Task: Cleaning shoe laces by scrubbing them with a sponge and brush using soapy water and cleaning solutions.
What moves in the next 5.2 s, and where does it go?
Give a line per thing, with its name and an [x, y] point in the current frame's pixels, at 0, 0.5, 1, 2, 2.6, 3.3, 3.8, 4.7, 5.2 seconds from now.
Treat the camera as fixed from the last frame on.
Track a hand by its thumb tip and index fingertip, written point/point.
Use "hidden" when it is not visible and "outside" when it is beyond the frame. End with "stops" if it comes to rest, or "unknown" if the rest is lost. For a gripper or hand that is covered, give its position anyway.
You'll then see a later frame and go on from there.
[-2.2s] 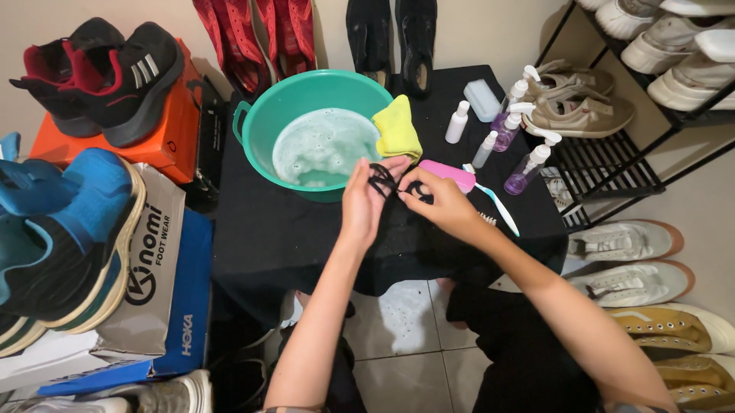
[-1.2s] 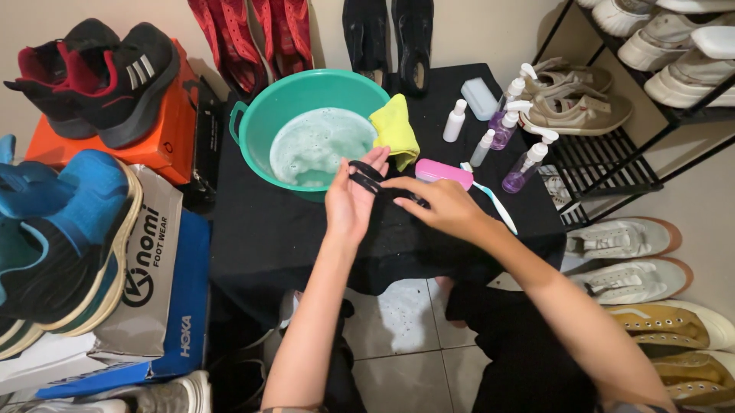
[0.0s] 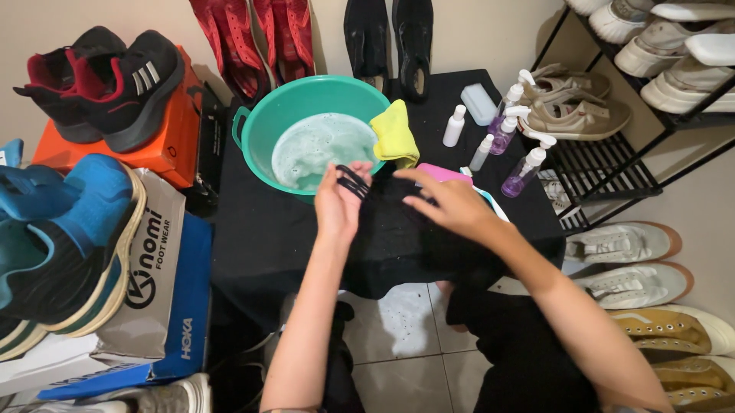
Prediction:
black shoelaces: [356, 184] [325, 178] [368, 185] [365, 189] [329, 181] [323, 181] [327, 181] [323, 185] [332, 184]
left hand: [331, 164]/[342, 175] [276, 163]/[286, 175] [335, 159]/[343, 173] [319, 161]/[327, 174] [276, 163]/[285, 174] [268, 165]/[278, 175] [274, 164]/[282, 175] [269, 167]/[280, 173] [305, 154]/[317, 163]
right hand: [405, 201]/[393, 177] [430, 180]/[426, 183] [399, 205]/[396, 186] [401, 190]/[418, 215] [423, 188]/[421, 183] [425, 190]/[418, 183] [433, 194]/[424, 185] [429, 211]/[423, 213] [407, 230]/[403, 235]

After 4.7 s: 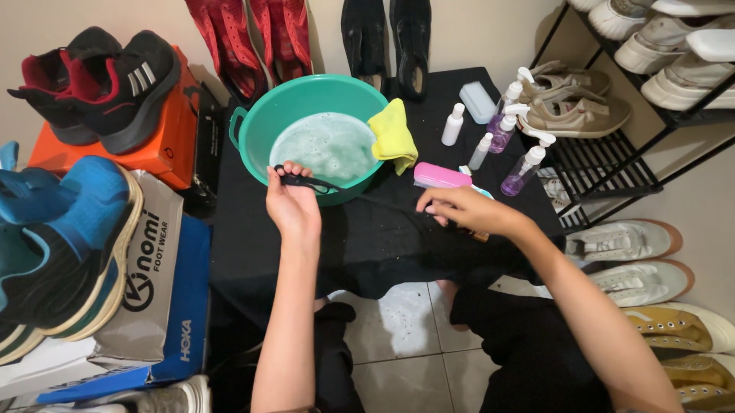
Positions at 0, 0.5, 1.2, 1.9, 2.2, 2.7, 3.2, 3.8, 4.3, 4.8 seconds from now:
black shoelaces: [322, 186] [331, 185] [415, 204] [400, 206] [395, 204] [380, 192] [369, 184] [366, 189] [352, 183] [330, 181]
left hand: [267, 168]/[279, 174] [303, 154]/[315, 164] [408, 187]/[413, 195] [401, 177]/[403, 194] [396, 173]/[397, 191] [367, 162]/[384, 167] [350, 160]/[371, 168] [337, 160]/[348, 178] [315, 158]/[327, 175] [285, 163]/[300, 176]
right hand: [429, 211]/[423, 213] [406, 230]/[403, 236] [418, 178]/[412, 190] [427, 164]/[417, 175] [424, 168]/[416, 176] [394, 225]/[390, 218] [414, 193]/[412, 180] [408, 194]/[413, 213] [412, 191]/[413, 208] [408, 212]/[406, 208]

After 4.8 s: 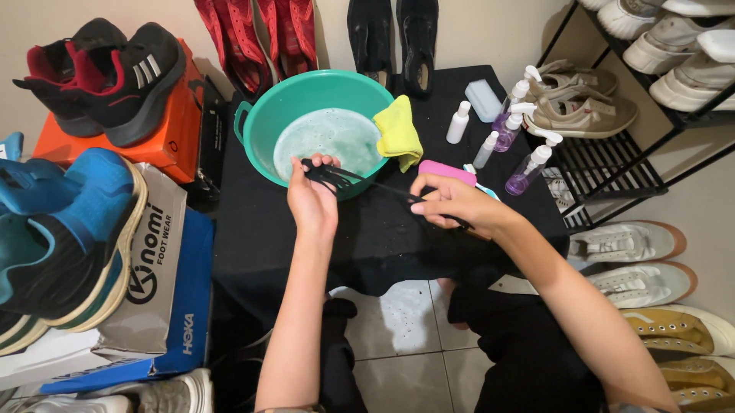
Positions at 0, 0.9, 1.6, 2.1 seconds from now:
black shoelaces: [335, 177] [316, 178] [313, 179] [394, 198]
left hand: [290, 159]/[305, 171] [260, 164]/[277, 175] [264, 163]/[283, 174] [381, 165]/[389, 180]
right hand: [414, 209]/[411, 205] [423, 193]/[412, 210] [439, 187]/[430, 180] [418, 206]/[411, 192]

